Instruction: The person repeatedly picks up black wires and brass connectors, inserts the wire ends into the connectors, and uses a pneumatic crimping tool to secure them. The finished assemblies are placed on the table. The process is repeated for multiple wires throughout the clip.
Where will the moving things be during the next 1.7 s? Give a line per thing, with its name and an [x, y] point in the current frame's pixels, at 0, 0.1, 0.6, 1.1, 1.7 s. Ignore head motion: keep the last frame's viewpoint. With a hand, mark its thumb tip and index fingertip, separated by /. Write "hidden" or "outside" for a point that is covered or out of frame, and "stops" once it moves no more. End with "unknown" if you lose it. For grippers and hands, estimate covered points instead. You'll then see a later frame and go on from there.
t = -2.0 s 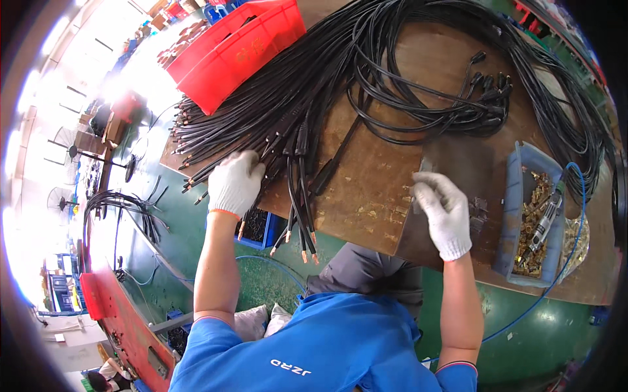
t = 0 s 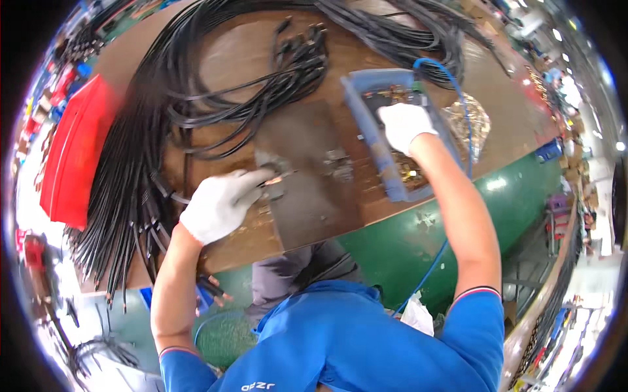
brass connector: hidden hidden [347, 127] [287, 151] [282, 158]
left hand: [254, 194]/[266, 173] [256, 196]/[269, 173] [254, 193]/[269, 168] [246, 183]/[259, 152] [247, 182]/[260, 152]
right hand: [385, 122]/[387, 122] [386, 121]/[385, 122] [354, 124]/[348, 116] [300, 141]/[289, 142] [290, 142]/[282, 151]

